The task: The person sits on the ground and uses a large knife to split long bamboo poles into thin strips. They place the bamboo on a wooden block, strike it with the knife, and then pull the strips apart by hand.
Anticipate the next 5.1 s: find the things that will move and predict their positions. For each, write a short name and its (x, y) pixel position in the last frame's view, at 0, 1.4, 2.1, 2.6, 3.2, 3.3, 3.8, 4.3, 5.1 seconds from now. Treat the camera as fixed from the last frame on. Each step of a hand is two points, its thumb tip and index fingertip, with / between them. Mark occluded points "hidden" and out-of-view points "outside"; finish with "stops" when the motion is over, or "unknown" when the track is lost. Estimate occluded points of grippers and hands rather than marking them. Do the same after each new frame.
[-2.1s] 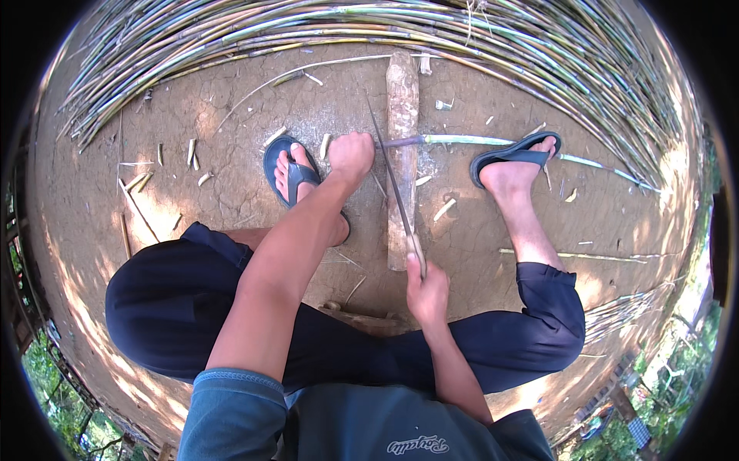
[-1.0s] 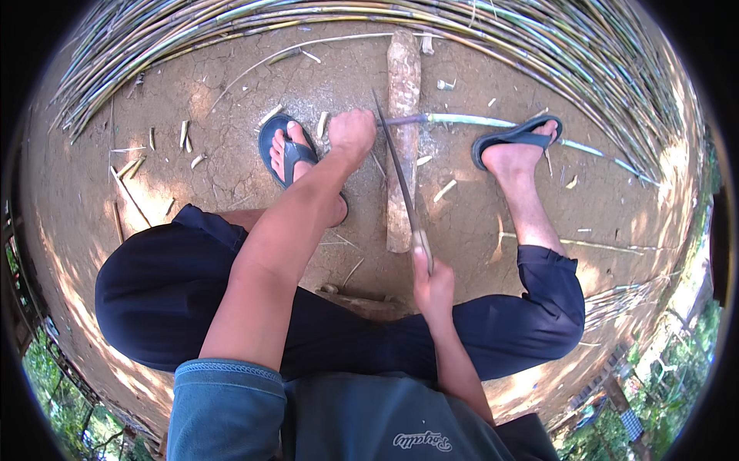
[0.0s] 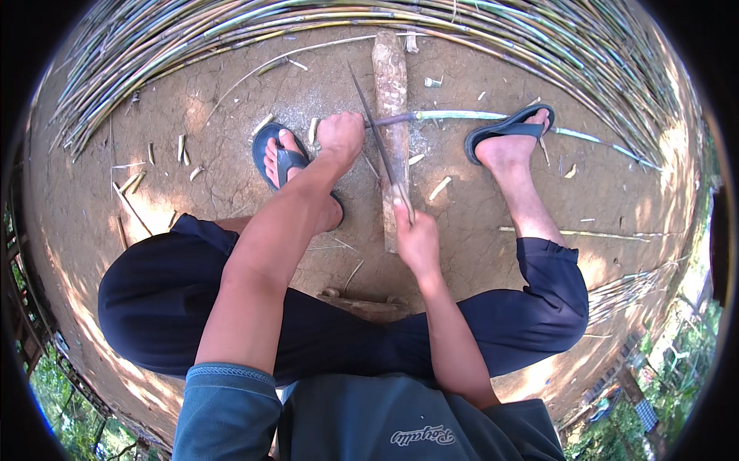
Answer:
hand saw with wooden handle: (383, 152) (393, 202) (385, 185) (392, 197) (376, 137) (375, 141) (389, 197) (388, 185) (398, 198)
left hand: (352, 124)/(350, 128) (338, 120)/(336, 124) (346, 132)/(341, 132) (342, 128)/(339, 127) (349, 123)/(347, 126) (347, 121)/(344, 124) (342, 123)/(340, 126) (343, 125)/(341, 127) (348, 118)/(341, 118)
right hand: (399, 209)/(406, 236) (409, 252)/(419, 282) (402, 237)/(412, 266) (403, 242)/(411, 267) (388, 184)/(398, 210) (389, 186)/(398, 212) (400, 238)/(403, 254) (402, 229)/(407, 252) (421, 255)/(433, 287)

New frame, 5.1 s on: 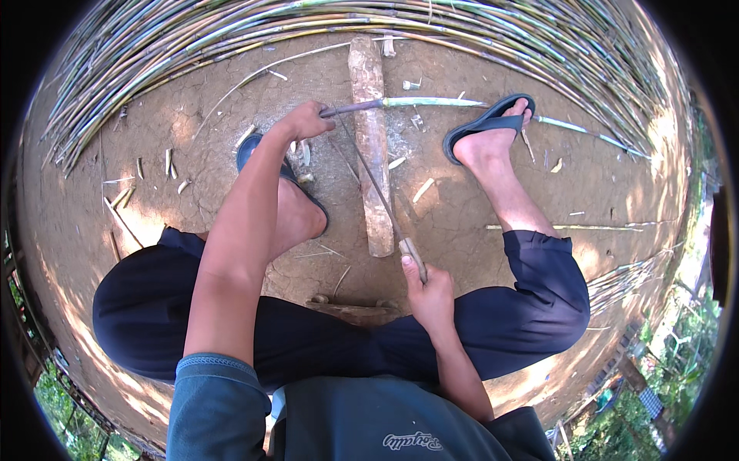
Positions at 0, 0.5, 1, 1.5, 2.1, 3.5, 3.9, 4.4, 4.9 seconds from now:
hand saw with wooden handle: (382, 201) (391, 210) (370, 197) (366, 191) (361, 187) (367, 191) (372, 186) (371, 150) (434, 154)
green bamboo pole with purple end: (468, 103) (471, 115) (468, 129) (469, 125) (457, 120) (463, 115) (464, 113) (472, 100) (472, 100)
left hand: (332, 124)/(326, 124) (330, 124)/(331, 123) (332, 130)/(328, 119) (340, 116)/(335, 125) (341, 112)/(334, 129) (338, 111)/(330, 122) (339, 108)/(331, 122) (334, 121)/(328, 134) (341, 87)/(337, 60)
right hand: (407, 257)/(420, 289) (412, 267)/(423, 300) (390, 247)/(399, 279) (379, 246)/(383, 278) (367, 232)/(375, 261) (371, 222)/(380, 244) (375, 223)/(383, 245) (378, 191)/(392, 220) (426, 231)/(423, 256)

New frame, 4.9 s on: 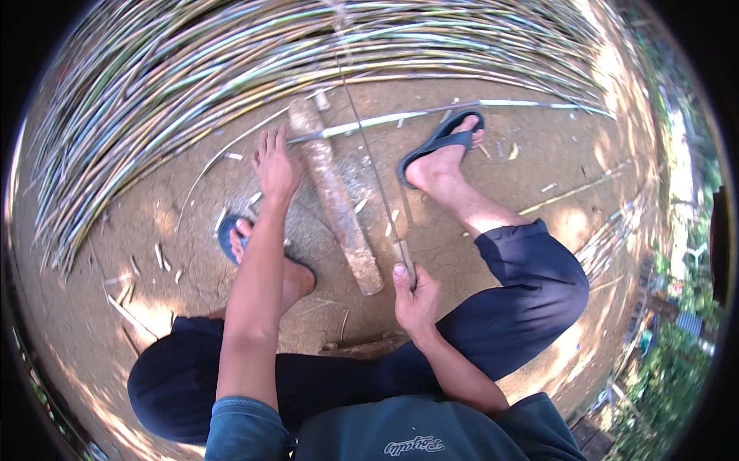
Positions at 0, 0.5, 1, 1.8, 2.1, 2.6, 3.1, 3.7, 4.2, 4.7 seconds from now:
hand saw with wooden handle: (381, 194) (541, 190) (608, 258) (549, 322) (551, 320) (622, 269) (630, 192) (657, 249) (636, 268) (633, 240)
green bamboo pole with purple end: (445, 108) (547, 133) (621, 253) (577, 292) hidden hidden hidden hidden hidden hidden
thin pale green bamboo pole: hidden hidden hidden hidden hidden hidden (258, 107) (417, 141) (405, 119) (382, 147)
left hand: (288, 154)/(276, 130) (385, 164)/(366, 163) (519, 300)/(500, 301) (409, 194)/(407, 201) (331, 185)/(325, 190) (206, 187)/(199, 188) (188, 133)/(185, 124) (489, 135)/(493, 120) (401, 116)/(387, 81) (206, 229)/(194, 227)
right hand: (395, 264)/(402, 286) (478, 212)/(486, 209) (573, 251)/(575, 249) (527, 333)/(532, 336) (533, 332)/(533, 338) (595, 278)/(600, 282) (590, 224)/(596, 233) (605, 249)/(618, 253) (602, 260)/(607, 259) (603, 246)/(613, 249)

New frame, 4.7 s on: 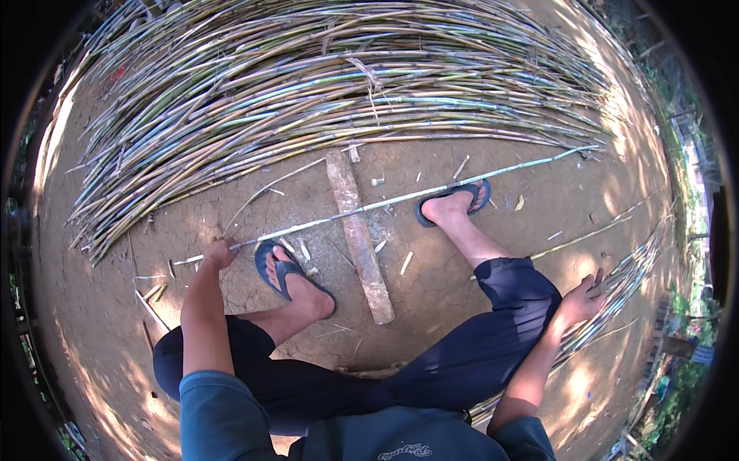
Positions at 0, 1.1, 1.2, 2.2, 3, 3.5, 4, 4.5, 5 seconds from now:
hand saw with wooden handle: (624, 267) (383, 286) (384, 287) (368, 309) (373, 311) (382, 313) (369, 279) (355, 266) (380, 321)
thin pale green bamboo pole: (404, 198) (447, 196) (448, 196) (436, 198) (438, 203) stops
left hand: (244, 247)/(233, 245) (330, 256)/(324, 250) (332, 257)/(326, 251) (322, 246)/(316, 244) (326, 251)/(323, 253) (328, 245)/(324, 250) (333, 253)/(331, 253) (330, 251)/(326, 251) (322, 247)/(315, 249)
right hand: (594, 277)/(606, 280) (405, 341)/(408, 343) (403, 343)/(407, 345) (397, 361)/(402, 369) (393, 358)/(397, 361) (402, 355)/(402, 357) (385, 315)/(390, 325) (376, 307)/(384, 319) (399, 359)/(403, 368)

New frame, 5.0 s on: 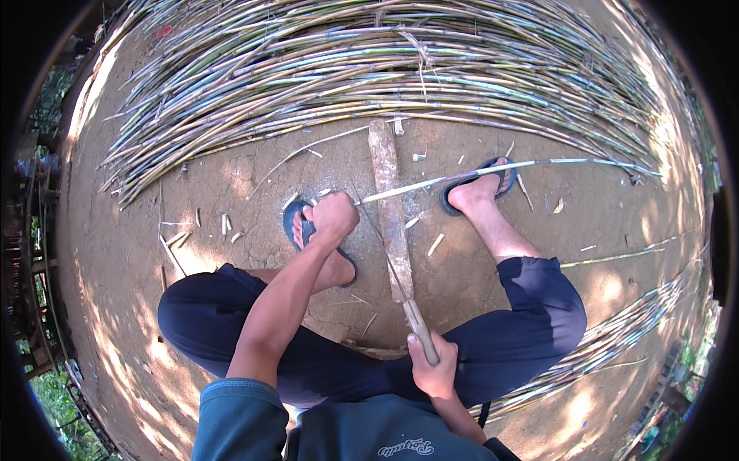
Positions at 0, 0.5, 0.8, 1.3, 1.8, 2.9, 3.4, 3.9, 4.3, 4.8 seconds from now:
hand saw with wooden handle: (398, 284) (396, 230) (406, 248) (394, 231) (409, 258) (401, 228) (390, 240) (402, 255) (409, 261) (367, 248)
thin pale green bamboo pole: (479, 172) (480, 165) (481, 164) (479, 162) (477, 166) (480, 171) (469, 165) (477, 163) (477, 163) (553, 151)
left hand: (352, 202)/(346, 203) (364, 201)/(360, 202) (363, 212)/(360, 213) (361, 196)/(359, 197) (367, 202)/(362, 203) (369, 207)/(365, 209) (354, 196)/(350, 197) (338, 201)/(334, 200) (334, 157)/(329, 134) (378, 147)/(367, 142)
right hand: (411, 327)/(413, 339) (407, 272)/(412, 286) (414, 296)/(416, 306) (407, 277)/(411, 287) (413, 302)/(415, 308) (413, 267)/(416, 277) (404, 285)/(406, 292) (417, 300)/(422, 310) (419, 315)/(434, 323) (383, 309)/(394, 299)

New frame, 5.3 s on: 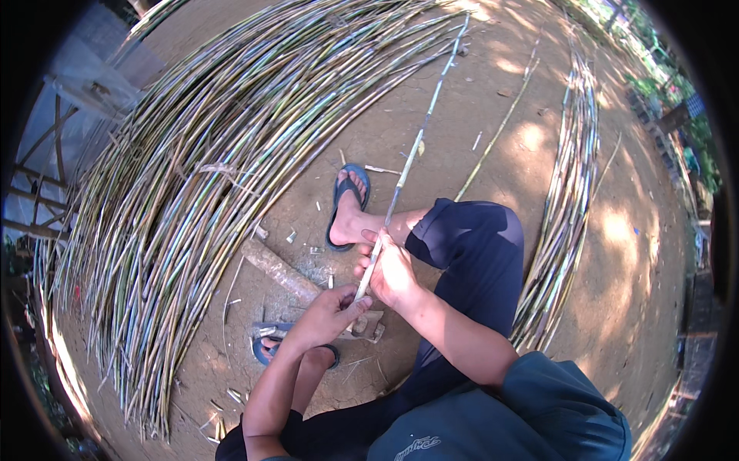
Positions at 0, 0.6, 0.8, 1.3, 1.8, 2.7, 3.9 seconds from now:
thin pale green bamboo pole: (412, 156) (580, 146) (599, 171) (605, 220) (589, 161) hidden hidden
tan bamboo pole: hidden hidden hidden hidden hidden (243, 247) (264, 211)
left hand: (364, 303)/(357, 308) outside outside outside outside (196, 325)/(183, 321) (183, 444)/(182, 449)
right hand: (382, 231)/(364, 235) (563, 256)/(554, 257) (582, 260)/(578, 262) (584, 268)/(583, 271) (563, 262)/(575, 269) (477, 189)/(487, 173) (293, 217)/(298, 221)

